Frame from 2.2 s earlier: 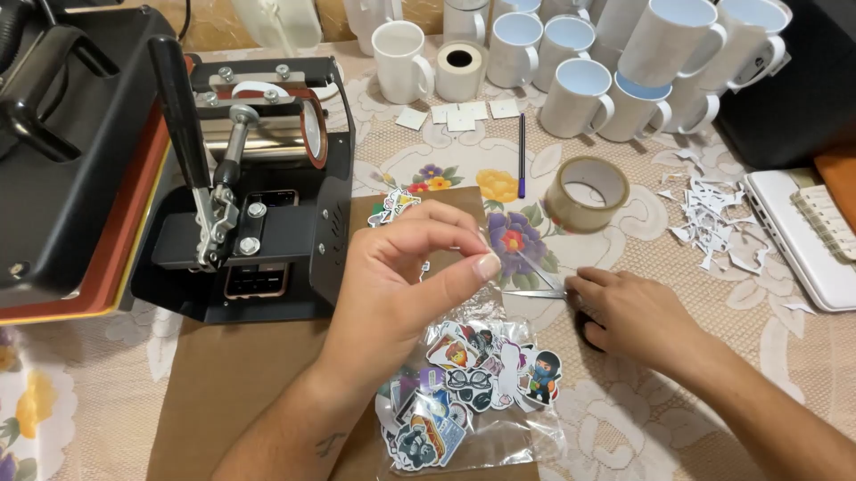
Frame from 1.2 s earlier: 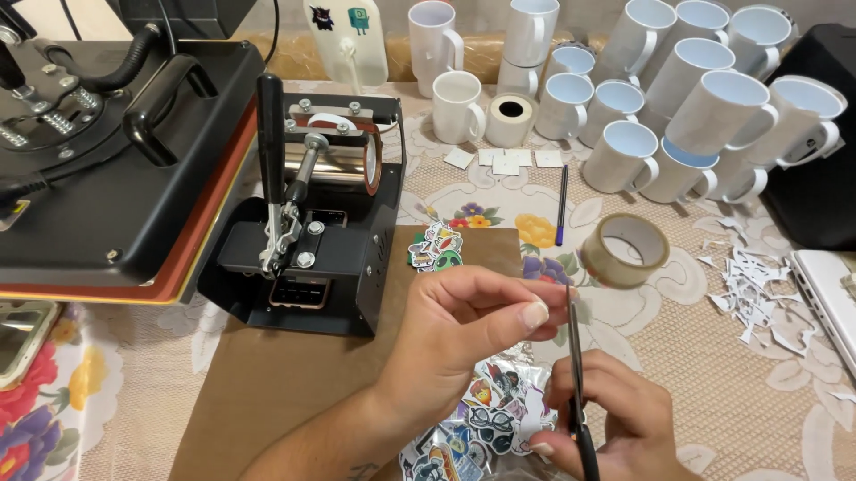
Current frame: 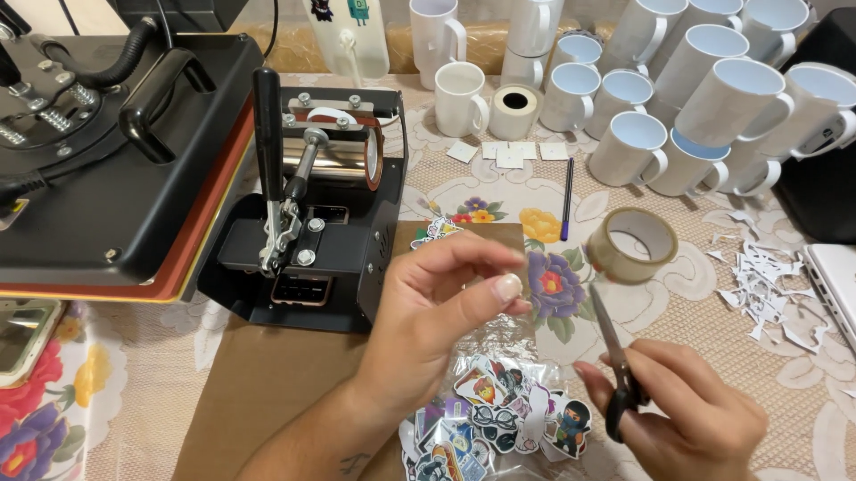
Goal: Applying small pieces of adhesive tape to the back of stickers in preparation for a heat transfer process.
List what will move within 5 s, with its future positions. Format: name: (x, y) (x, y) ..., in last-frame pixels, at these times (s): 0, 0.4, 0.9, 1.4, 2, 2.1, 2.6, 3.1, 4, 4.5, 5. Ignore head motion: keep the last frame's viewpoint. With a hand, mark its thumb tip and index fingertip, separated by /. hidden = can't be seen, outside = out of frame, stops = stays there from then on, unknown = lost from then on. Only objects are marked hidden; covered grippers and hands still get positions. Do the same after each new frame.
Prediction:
black-handled scissors: (618, 361) (624, 375) (612, 379) (595, 339) (593, 322) stops
clear tape strip: (524, 263) (541, 216) (540, 206) (514, 170) (367, 116) (347, 113) (326, 113) (351, 121) (509, 180) (509, 178) (505, 175)
hot dog sticker: hidden hidden hidden hidden hidden hidden hidden (517, 267) (540, 292) (547, 300) (539, 305)
left hand: (512, 288)/(518, 265) (542, 313)/(533, 221) (539, 308)/(530, 219) (535, 296)/(498, 183) (440, 267)/(346, 152) (431, 270)/(324, 153) (410, 275)/(296, 153) (430, 272)/(332, 148) (536, 317)/(502, 193) (542, 303)/(497, 190) (551, 328)/(489, 188)
right hand: (581, 364)/(607, 363) (654, 377)/(652, 361) (662, 374)/(642, 363) (609, 383)/(616, 332) (483, 309)/(478, 304) (482, 280)/(489, 286) (464, 286)/(476, 280) (502, 272)/(502, 268) (559, 318)/(553, 290) (559, 336)/(557, 304) (559, 343)/(564, 317)

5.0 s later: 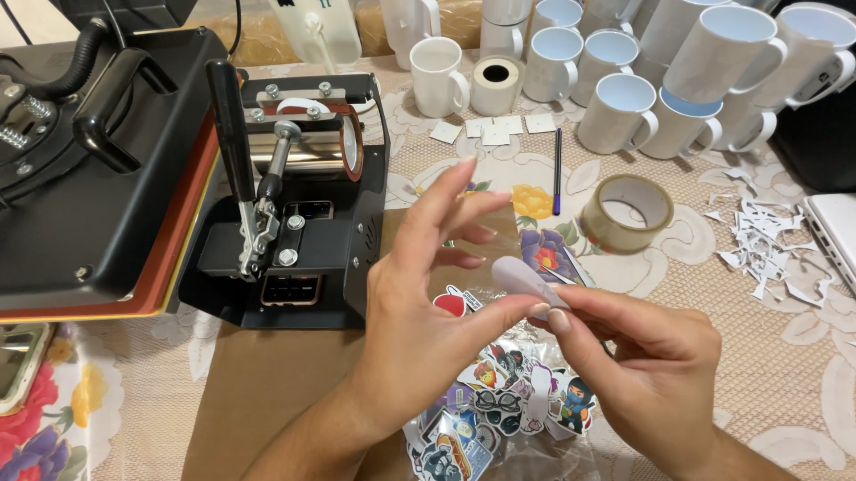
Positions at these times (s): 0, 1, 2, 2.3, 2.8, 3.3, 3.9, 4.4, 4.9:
black-handled scissors: (588, 285) (588, 285) (588, 285) (588, 285) (592, 293) (604, 307) (582, 385) (557, 372) (557, 368)
clear tape strip: (479, 150) (562, 270) (550, 268) (546, 277) (530, 241) (530, 289) (542, 306) (531, 302) (518, 291)
hot dog sticker: (528, 283) (503, 363) stops
left hand: (541, 306)/(463, 164) (527, 314)/(541, 276) (539, 306)/(521, 257) (526, 297)/(521, 281) (505, 250)/(499, 242) (509, 298)/(507, 287) (517, 316)/(522, 309) (513, 308)/(520, 303) (509, 308)/(504, 302)
right hand: (554, 320)/(557, 293) (591, 292)/(589, 252) (591, 303)/(591, 289) (585, 312)/(585, 298) (591, 328)/(597, 282) (629, 339)/(616, 299) (545, 455)/(570, 414) (516, 426)/(541, 403) (519, 400)/(542, 386)

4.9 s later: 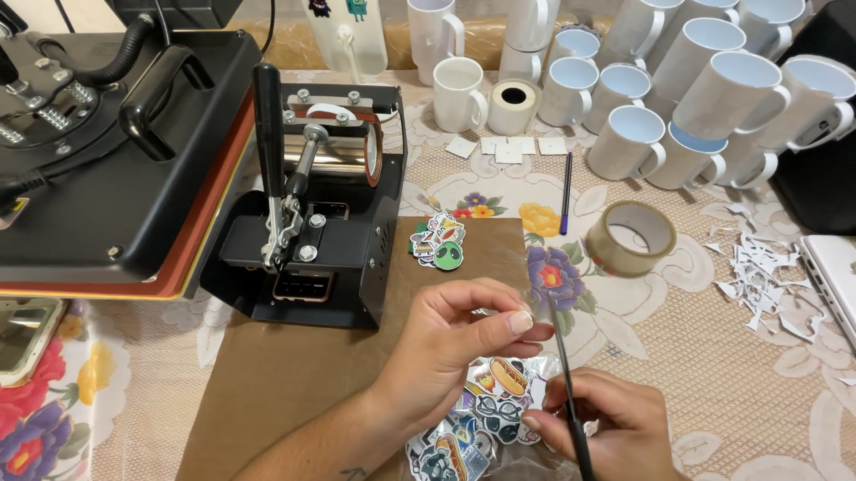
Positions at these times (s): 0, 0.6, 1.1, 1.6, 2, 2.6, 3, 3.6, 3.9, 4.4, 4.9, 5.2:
black-handled scissors: (567, 385) (588, 370) (579, 377) (589, 300) stops
clear tape strip: (535, 307) (514, 231) (517, 232) (433, 187) (431, 192) (446, 203) (466, 204) (475, 204) (469, 199) (461, 194) (482, 230) (500, 280)
red heart sticker: (460, 317) (460, 317) (460, 317) (460, 317) (457, 305) (454, 291) (489, 264) (510, 294) (511, 297) (509, 308) (506, 312) (490, 399)
left hand: (525, 322)/(520, 317) (513, 322)/(500, 239) (508, 319)/(510, 238) (461, 282)/(421, 200) (457, 288)/(418, 200) (469, 294)/(435, 212) (490, 298)/(463, 215) (507, 297)/(470, 217) (512, 301)/(466, 211) (514, 309)/(451, 201) (471, 271)/(465, 241) (483, 291)/(486, 285)
right hand: (523, 414)/(548, 402) (610, 373)/(608, 357) (605, 372)/(600, 354) (599, 342)/(600, 289) (468, 336)/(478, 306) (476, 307)/(461, 289) (513, 264)/(505, 289) (536, 308)/(517, 285) (535, 319)/(520, 293) (538, 325)/(524, 304) (532, 333)/(524, 313) (495, 431)/(484, 389)

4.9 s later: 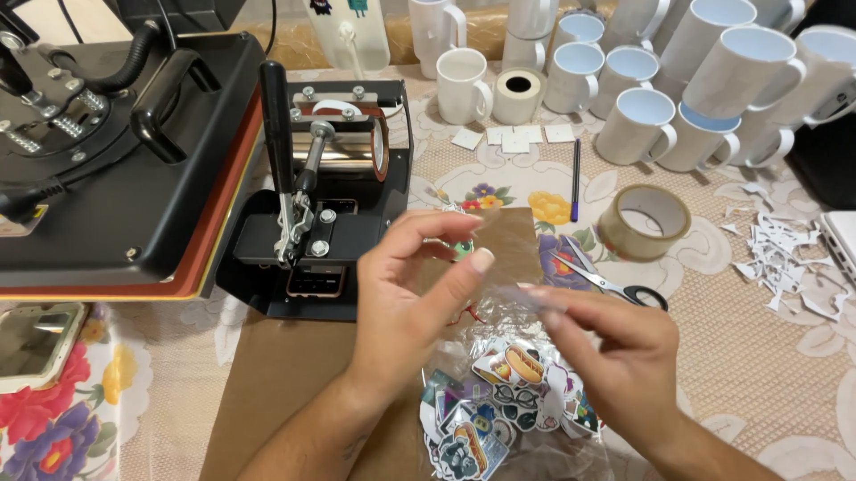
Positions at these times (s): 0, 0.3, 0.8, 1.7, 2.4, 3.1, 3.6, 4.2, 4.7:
black-handled scissors: (602, 283) (602, 283) (602, 283) (602, 283) (602, 283) (608, 293) (580, 386) (570, 389) (573, 384)
clear tape strip: (492, 216) (512, 266) (556, 305) (555, 304) (553, 291) (547, 306) (560, 313) stops
red heart sticker: (519, 297) (506, 388) stops
left hand: (483, 257)/(475, 229) (495, 277)/(498, 272) (516, 322)/(543, 301) (526, 316)/(533, 291) (534, 303)/(530, 297) (533, 311)/(531, 304) (542, 323)/(544, 320) (536, 321)/(541, 311) (545, 331)/(550, 319)
right hand: (546, 319)/(537, 300) (511, 420)/(499, 378) (569, 314)/(559, 298) (580, 312)/(575, 308) (590, 308)/(581, 284) (622, 321)/(621, 283) (550, 454)/(559, 406) (535, 450)/(543, 402) (534, 443)/(546, 409)

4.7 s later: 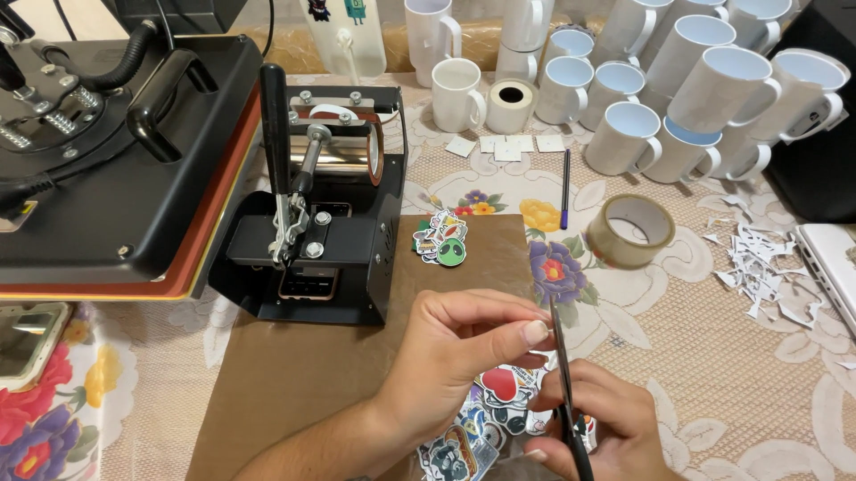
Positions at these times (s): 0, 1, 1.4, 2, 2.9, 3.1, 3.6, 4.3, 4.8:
black-handled scissors: (566, 387) (602, 360) (596, 370) (600, 315) (603, 304) stops
clear tape strip: (551, 322) (530, 249) (524, 244) (482, 231) (617, 334) (634, 347) (498, 214) (491, 206) (484, 205)
green alien sticker: (451, 253) (451, 253) (451, 253) (451, 253) (451, 253) (451, 253) (496, 233) (533, 280) (534, 284)
left hand: (540, 334)/(544, 323) (519, 305)/(519, 259) (521, 313)/(514, 252) (499, 297)/(467, 239) (570, 366)/(588, 341) (574, 372)/(602, 349) (517, 299)/(486, 214) (527, 300)/(501, 244) (528, 295)/(516, 279)
right hand: (527, 447)/(539, 413) (607, 345)/(624, 346) (649, 362)/(625, 347) (607, 349)/(614, 304) (470, 254)/(465, 250) (452, 257)/(447, 245) (511, 241)/(497, 241) (552, 303)/(536, 276) (545, 312)/(529, 285)

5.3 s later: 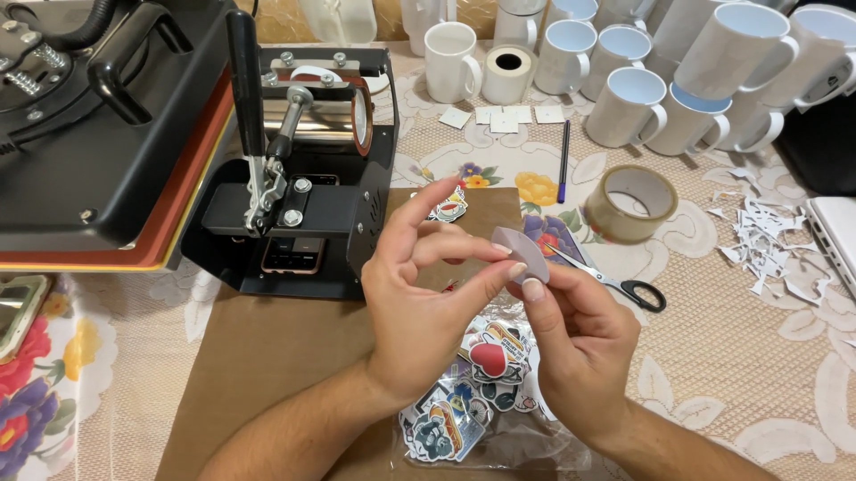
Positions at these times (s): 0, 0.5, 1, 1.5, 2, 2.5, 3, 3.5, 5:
clear tape strip: (461, 175) (471, 163) (518, 263) (513, 274) (498, 263) (515, 253) (516, 262) (523, 264) (527, 260)
green alien sticker: (520, 254) (540, 263) (508, 360) stops
small white-backed sticker: hidden hidden hidden hidden hidden hidden hidden (504, 241) (529, 253)
left hand: (522, 258)/(457, 183) (489, 241)/(461, 173) (474, 277)/(505, 264) (472, 273)/(502, 275) (457, 262)/(493, 262) (445, 237)/(449, 219) (447, 233)/(455, 230) (501, 245)/(506, 238) (522, 255)/(539, 249)
right hand: (530, 289)/(523, 262) (564, 269)/(544, 255) (518, 374)/(523, 337) (535, 277)/(531, 273) (520, 270)/(517, 266) (525, 258)/(531, 251) (524, 267)/(523, 258) (538, 256)/(532, 258) (532, 256)/(540, 250)

